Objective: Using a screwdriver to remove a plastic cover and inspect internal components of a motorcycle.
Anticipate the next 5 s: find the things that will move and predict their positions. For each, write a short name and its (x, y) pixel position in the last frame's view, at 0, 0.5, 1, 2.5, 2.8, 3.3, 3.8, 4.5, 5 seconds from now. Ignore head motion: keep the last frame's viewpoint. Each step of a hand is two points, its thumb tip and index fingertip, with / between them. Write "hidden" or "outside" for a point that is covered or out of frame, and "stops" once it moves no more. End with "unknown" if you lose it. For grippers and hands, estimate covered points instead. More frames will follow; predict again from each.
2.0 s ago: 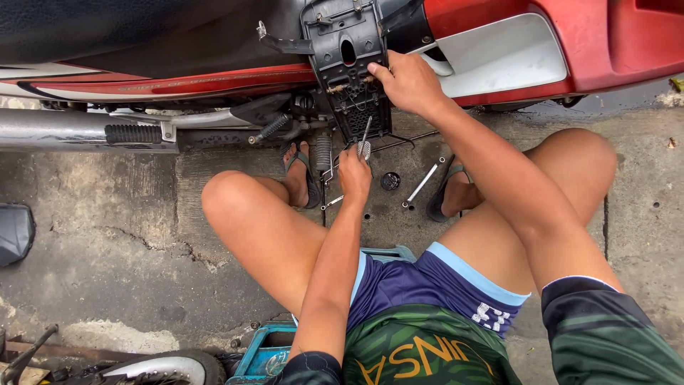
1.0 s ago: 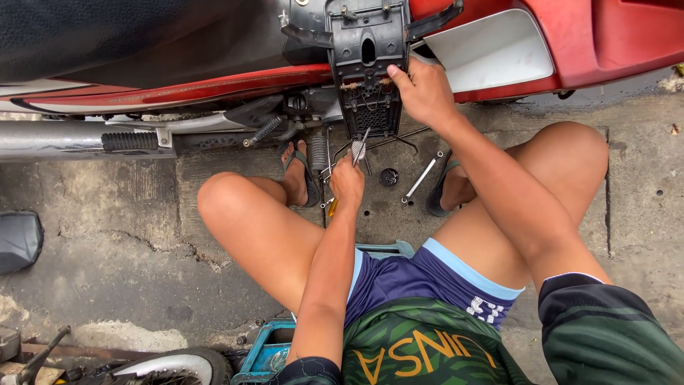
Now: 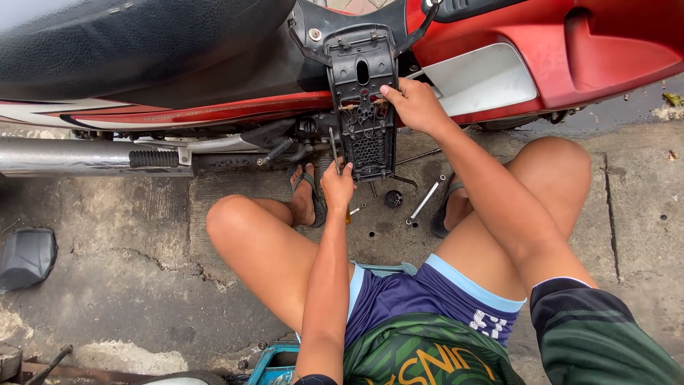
black plastic cover with metal brackets: (364, 98) (361, 114) (369, 139) (378, 190) (379, 189) (380, 192) (379, 190) (377, 194) (375, 194)
orange-handled screwdriver: (338, 168) (300, 154) (308, 141) (347, 174) (337, 175) (333, 175) stops
left hand: (348, 165)/(344, 159) (312, 137)/(317, 122) (324, 123)/(328, 110) (365, 170)/(371, 157) (368, 172)/(366, 155) (367, 178)/(364, 156) stops
right hand: (389, 88)/(390, 100) (384, 106)/(387, 119) (400, 168)/(414, 135) (388, 181)/(395, 177) (380, 176)/(376, 172) (381, 174)/(380, 171) (403, 159)/(379, 166) (377, 174)/(370, 168) (368, 170)/(365, 173)

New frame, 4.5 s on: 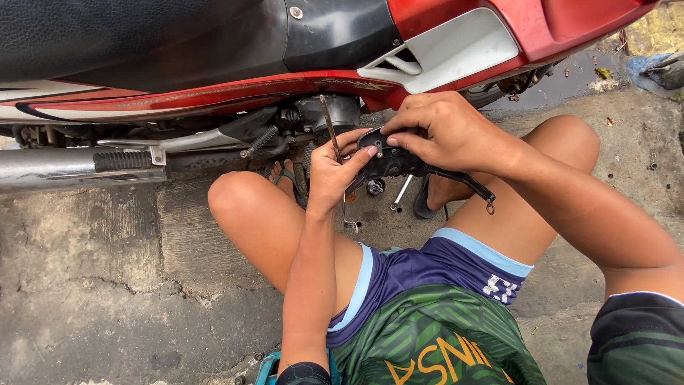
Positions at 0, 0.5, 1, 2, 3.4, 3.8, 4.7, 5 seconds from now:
left hand: (374, 148)/(367, 127) (372, 150)/(366, 129) (373, 149)/(366, 128) (365, 145)/(364, 128) (367, 142)/(367, 125) stops
right hand: (393, 136)/(385, 131) (383, 133)/(381, 136) (384, 140)/(379, 141) (377, 144)/(382, 139) (381, 140)/(383, 140) (377, 141)/(381, 139) (383, 135)/(383, 136) (388, 131)/(385, 137)

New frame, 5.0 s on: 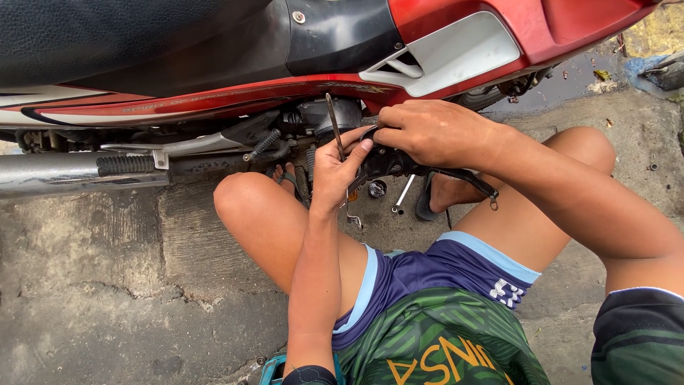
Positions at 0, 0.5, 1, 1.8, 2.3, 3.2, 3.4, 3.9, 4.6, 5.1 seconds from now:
black plastic cover with metal brackets: (389, 160) (389, 162) (389, 161) (392, 162) (391, 149) (389, 142) (390, 138) (366, 127) (366, 139) (367, 141)
orange-handled screwdriver: (340, 148) (340, 148) (339, 148) (338, 148) (335, 146) (405, 36) (446, 150) (517, 56) (477, 93) (426, 75)
left hand: (370, 141)/(371, 123) (369, 139)/(369, 121) (367, 139)/(369, 122) (365, 141)/(366, 126) (364, 138)/(367, 124) (361, 135)/(359, 118) (360, 130)/(359, 115) (331, 122)/(327, 110) (342, 124)/(336, 107) (348, 121)/(343, 105)
right hand: (392, 133)/(389, 139) (388, 139)/(386, 140) (386, 130)/(383, 137) (388, 136)/(386, 141) (384, 124)/(384, 98) outside (454, 9)/outside (490, 82)/(482, 38) (388, 120)/(386, 123) (370, 121)/(374, 121)

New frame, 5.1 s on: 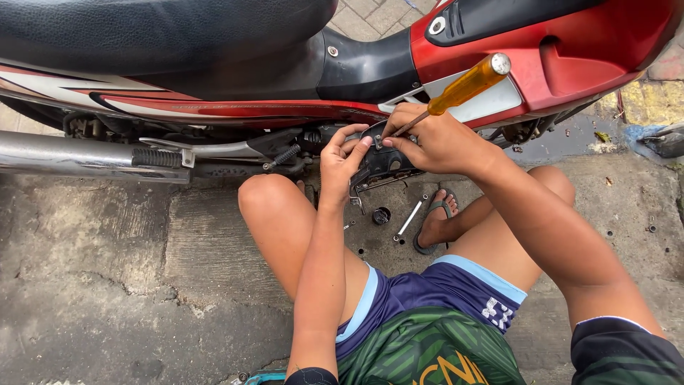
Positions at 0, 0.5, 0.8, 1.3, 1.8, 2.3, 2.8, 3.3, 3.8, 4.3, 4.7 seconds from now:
black plastic cover with metal brackets: (382, 158) (381, 158) (381, 159) (380, 157) (376, 156) (374, 154) (398, 165) (397, 171) (392, 158) (398, 136) (397, 134)
orange-handled screwdriver: (439, 105) (428, 104) (426, 110) (412, 118) (390, 115) (392, 93) (391, 97) (405, 82) (428, 86) (426, 79) (418, 80)
left hand: (366, 141)/(363, 127) (366, 140)/(362, 127) (366, 138)/(363, 124) (360, 135)/(359, 121) (360, 133)/(358, 119) (352, 128)/(353, 114) (449, 113)/(423, 54) (429, 79)/(407, 43) (450, 86)/(446, 56) (450, 76)/(454, 56) (439, 79)/(442, 60)
right hand: (387, 139)/(391, 139) (385, 138)/(392, 142) (386, 139)/(395, 142) (381, 139)/(381, 139) (372, 138)/(378, 134) (373, 130)/(379, 130) (373, 131)/(386, 126) (398, 154)/(401, 110) (399, 151)/(389, 116) (401, 98)/(400, 93) (401, 92)/(403, 87)

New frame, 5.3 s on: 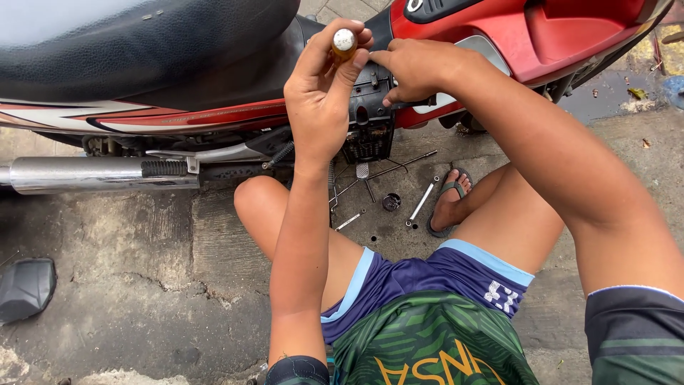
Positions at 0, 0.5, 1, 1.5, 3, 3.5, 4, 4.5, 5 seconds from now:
orange-handled screwdriver: (342, 56) (329, 36) (327, 9) (303, 22) (300, 32) (302, 32) (310, 37) (309, 36) (317, 32)
left hand: (363, 54)/(360, 30) (349, 31)/(343, 9) outside outside (305, 11)/(291, 17) (314, 16)/(299, 10) (326, 18)/(303, 11) (319, 26)/(307, 5) (305, 21)/(323, 7)
right hand: (384, 106)/(370, 56) (414, 118)/(375, 68) (394, 117)/(373, 50) (385, 88)/(362, 63) (382, 93)/(362, 67) (383, 95)/(362, 71) (382, 97)/(360, 72) (387, 97)/(365, 73) (388, 97)/(367, 72)

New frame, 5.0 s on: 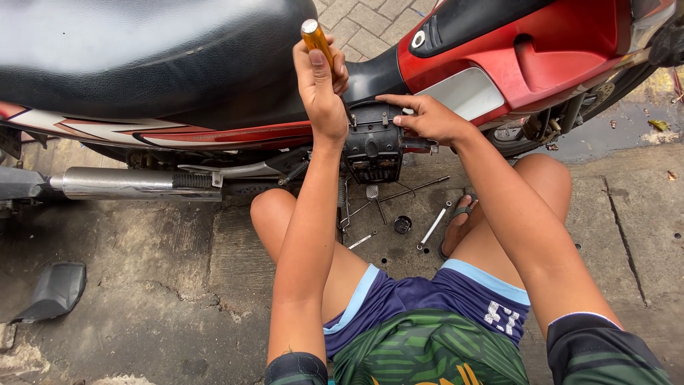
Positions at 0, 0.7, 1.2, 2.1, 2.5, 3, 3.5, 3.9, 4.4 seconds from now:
left hand: (316, 53)/(332, 43) (336, 56)/(337, 51) (335, 65)/(344, 60) (309, 55)/(324, 29) (326, 53)/(347, 32) (336, 56)/(333, 33) (315, 64)/(344, 53) (315, 56)/(338, 53) (309, 57)/(331, 54)

